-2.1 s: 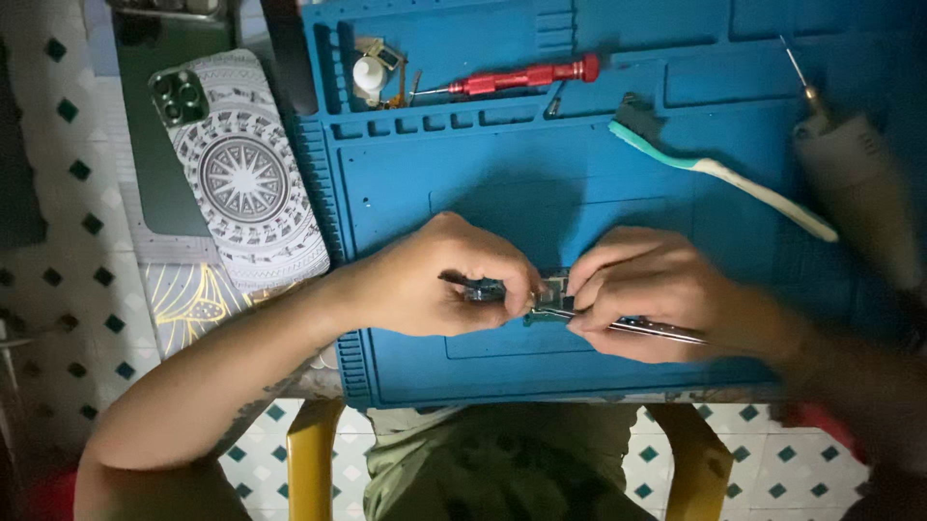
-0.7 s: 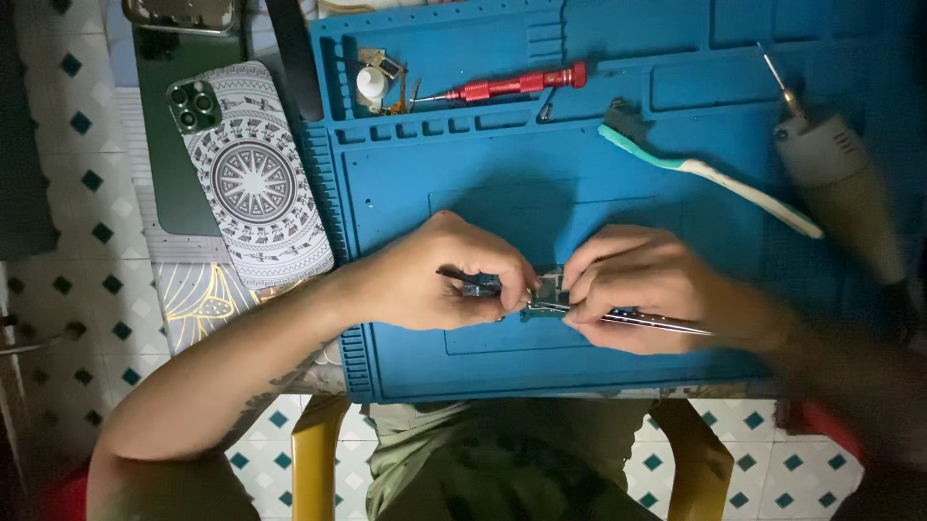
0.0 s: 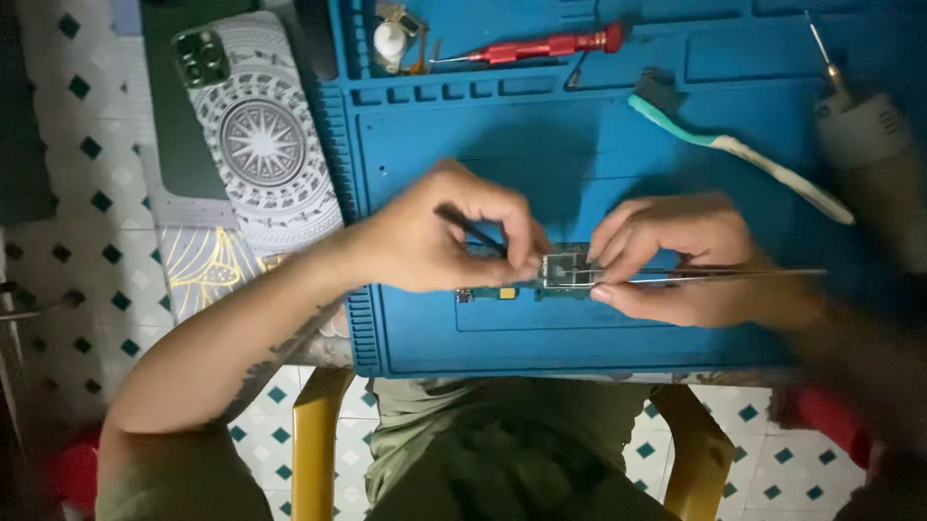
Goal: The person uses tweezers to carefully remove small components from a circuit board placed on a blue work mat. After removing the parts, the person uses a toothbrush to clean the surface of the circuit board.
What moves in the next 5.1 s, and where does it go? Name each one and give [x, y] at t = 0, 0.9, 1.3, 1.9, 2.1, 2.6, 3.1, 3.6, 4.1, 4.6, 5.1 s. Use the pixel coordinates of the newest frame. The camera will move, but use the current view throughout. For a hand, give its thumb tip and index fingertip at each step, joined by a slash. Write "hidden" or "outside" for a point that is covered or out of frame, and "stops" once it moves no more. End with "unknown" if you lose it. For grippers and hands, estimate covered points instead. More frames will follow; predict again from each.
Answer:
silver perforated tweezers: [681, 275] [641, 305] [634, 309] [634, 312] [634, 313] [632, 310] [636, 304] [635, 306] [635, 309] [637, 307] [638, 301]
black tweezers: [481, 236] [471, 257] [474, 265] [478, 269] stops
left hand: [534, 282]/[517, 272] [524, 284]/[513, 284] [525, 296]/[514, 293] stops
right hand: [591, 301]/[606, 288] [559, 293]/[591, 293] [559, 301]/[589, 301] [561, 296]/[590, 304] [561, 301]/[590, 308] [561, 304]/[591, 305] [562, 301]/[591, 300] [559, 303]/[591, 302] [562, 304]/[592, 303] [561, 302]/[590, 302] [568, 301]/[597, 297]

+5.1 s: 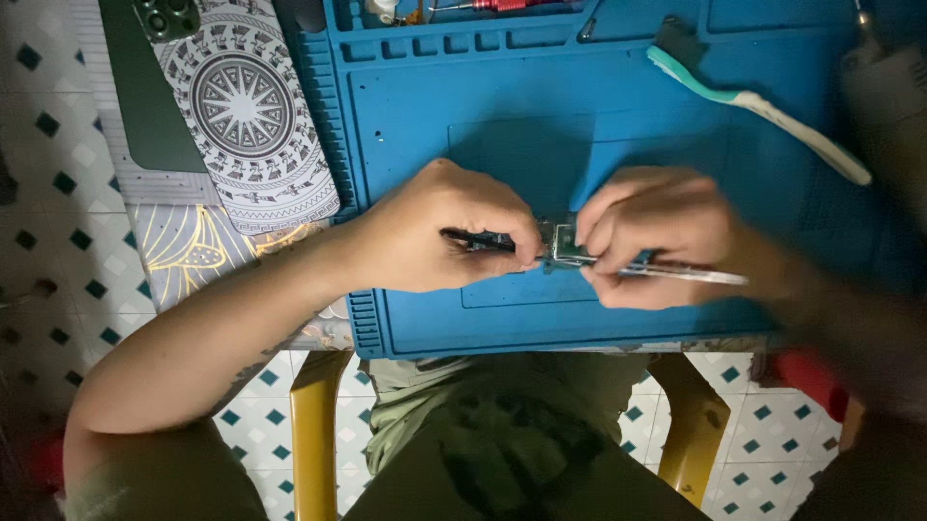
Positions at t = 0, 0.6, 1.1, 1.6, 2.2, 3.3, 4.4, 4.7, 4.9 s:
silver perforated tweezers: [652, 269] [648, 258] [651, 272] [655, 258] [655, 265] [657, 263] [655, 268] [665, 228] [669, 192]
black tweezers: [487, 242] [486, 240] [486, 240] [481, 237] [482, 239] [483, 240] [482, 238] [468, 204] [444, 152]
left hand: [537, 264]/[531, 267] [535, 267]/[530, 266] [538, 266]/[530, 268] [540, 268]/[530, 266] [537, 265]/[531, 266] [538, 262]/[529, 265] [536, 262]/[533, 264] [537, 228]/[536, 219] [502, 175]/[501, 109]
right hand: [577, 272]/[609, 266] [577, 269]/[613, 262] [570, 272]/[605, 270] [578, 271]/[611, 265] [576, 273]/[609, 266] [576, 273]/[611, 265] [574, 272]/[609, 266] [590, 233]/[614, 225] [641, 133]/[626, 142]

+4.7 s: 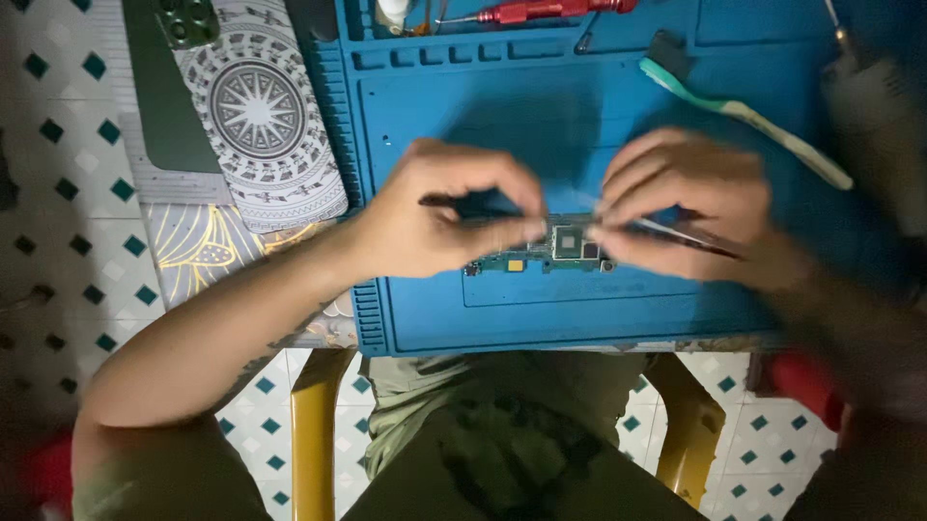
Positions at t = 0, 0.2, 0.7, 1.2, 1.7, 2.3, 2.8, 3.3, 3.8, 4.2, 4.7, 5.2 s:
silver perforated tweezers: [659, 227] [662, 194] [570, 157] [570, 157] [570, 157] [570, 157] [570, 157] [570, 157] [570, 157] [570, 157] [555, 147] [570, 123]
black tweezers: [471, 205] [449, 155] [463, 212] [463, 212] [463, 212] [463, 212] [463, 212] [463, 212] [463, 212] [448, 210] [477, 167] [484, 135]
teal and white toothbrush: [743, 113] [743, 113] [743, 113] [709, 113] [698, 183] [694, 179] [694, 178] [689, 182] [692, 180] [696, 167] [722, 154] [608, 300]
small clear squeeze bottle: hidden hidden outside outside [547, 154] [566, 152] [565, 162] outside outside outside stops
left hand: [538, 225]/[537, 215] [506, 172]/[506, 112] [516, 10]/outside outside [531, 111]/[550, 114] [569, 116]/[582, 118] [585, 140]/[587, 140] outside outside [459, 235]/[459, 209] [488, 190]/[464, 180] [520, 156]/[500, 135]
right hand: [588, 233]/[610, 224] [635, 138]/[621, 146] [675, 123]/[719, 62] [678, 109]/[672, 86] [620, 183]/[607, 172] [623, 178]/[608, 172] [618, 178]/[605, 168] [628, 177]/[618, 160] [644, 173]/[623, 150] [662, 159]/[647, 146] [679, 142]/[669, 122] [564, 297]/[559, 285]

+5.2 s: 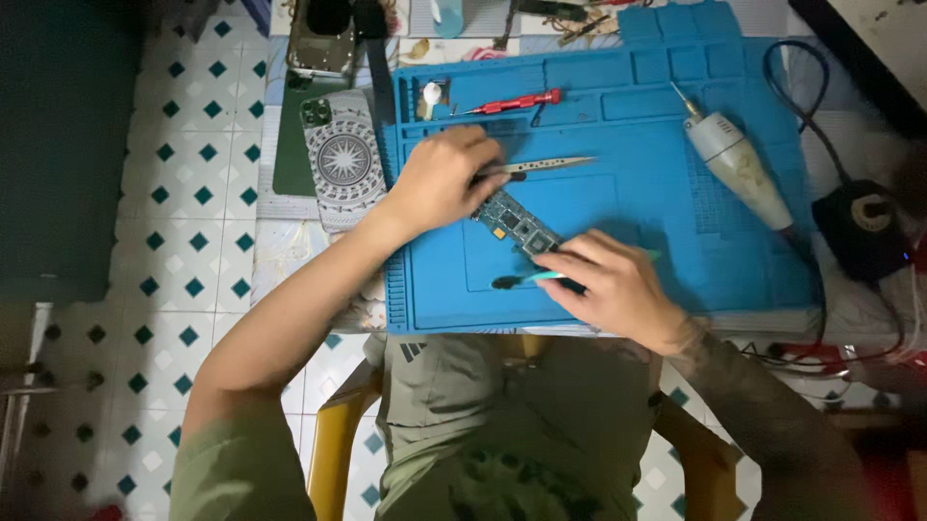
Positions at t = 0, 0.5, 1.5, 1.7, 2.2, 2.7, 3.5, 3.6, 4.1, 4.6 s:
green circuit board: [521, 227] [531, 235] [563, 236] [569, 236] stops
silver perforated tweezers: [539, 165] [536, 166] [555, 178] stops
teal and white toothbrush: [577, 271] [618, 244] [638, 165] [636, 183] stops
left hand: [507, 180]/[494, 169] [491, 175]/[483, 174] [556, 262]/[579, 179] [543, 257]/[556, 195] [532, 241]/[548, 212] stops
right hand: [546, 275]/[540, 265] [589, 244]/[583, 241] [622, 180]/[615, 163] [618, 202]/[607, 186] [606, 221]/[591, 216] [590, 242]/[589, 222] [575, 241]/[596, 214] [575, 239]/[593, 213] [570, 216]/[607, 209] [574, 202]/[620, 213]

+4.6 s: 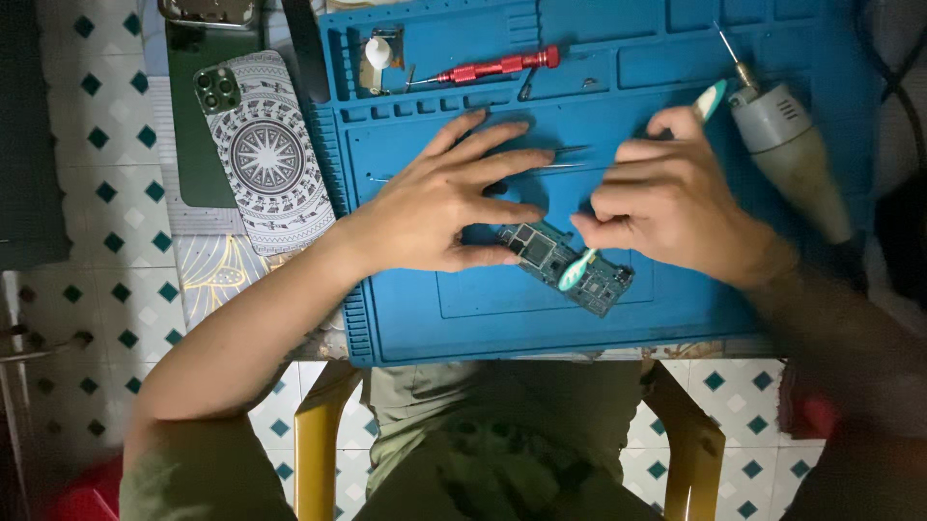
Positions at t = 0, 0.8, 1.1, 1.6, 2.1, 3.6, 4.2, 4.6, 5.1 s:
teal and white toothbrush: [642, 187] [642, 186] [650, 194] [623, 187] [645, 199] [637, 179] [676, 202] [636, 178] [670, 199]
right hand: [569, 206]/[627, 223] [569, 199]/[623, 216] [579, 218]/[639, 232] [553, 193]/[610, 212] [572, 207]/[621, 229] [562, 181]/[612, 200] [602, 234]/[652, 237] [561, 180]/[613, 200] [598, 227]/[643, 236]

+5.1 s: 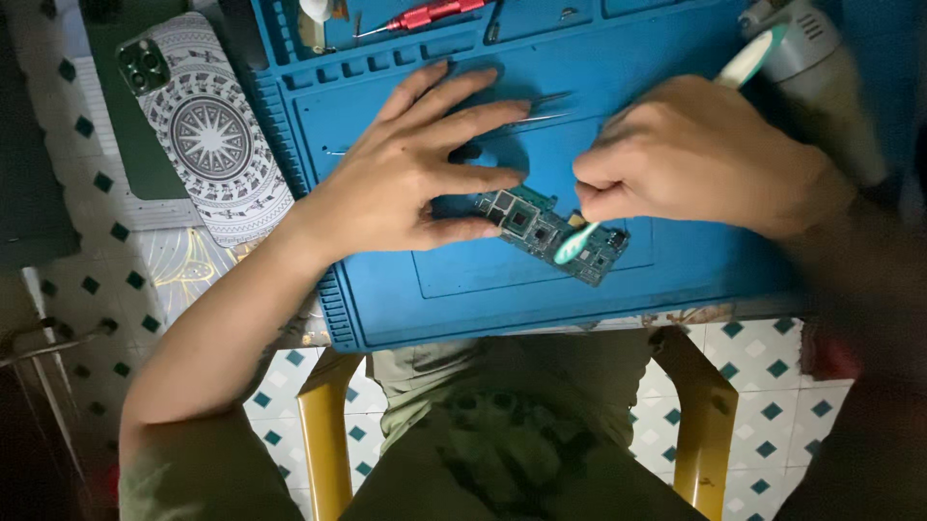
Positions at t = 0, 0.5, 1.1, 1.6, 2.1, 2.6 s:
teal and white toothbrush: [669, 146] [671, 141] [623, 131] [646, 138] [621, 130] [604, 135]
left hand: [502, 231]/[518, 185] [502, 230]/[518, 184] [503, 230]/[517, 185] [503, 234]/[516, 181] [487, 231]/[505, 168] [484, 235]/[504, 167]
right hand: [588, 184]/[638, 192] [587, 184]/[638, 185] [527, 144]/[591, 159] [563, 170]/[609, 178] [532, 148]/[597, 165] [514, 135]/[575, 160]

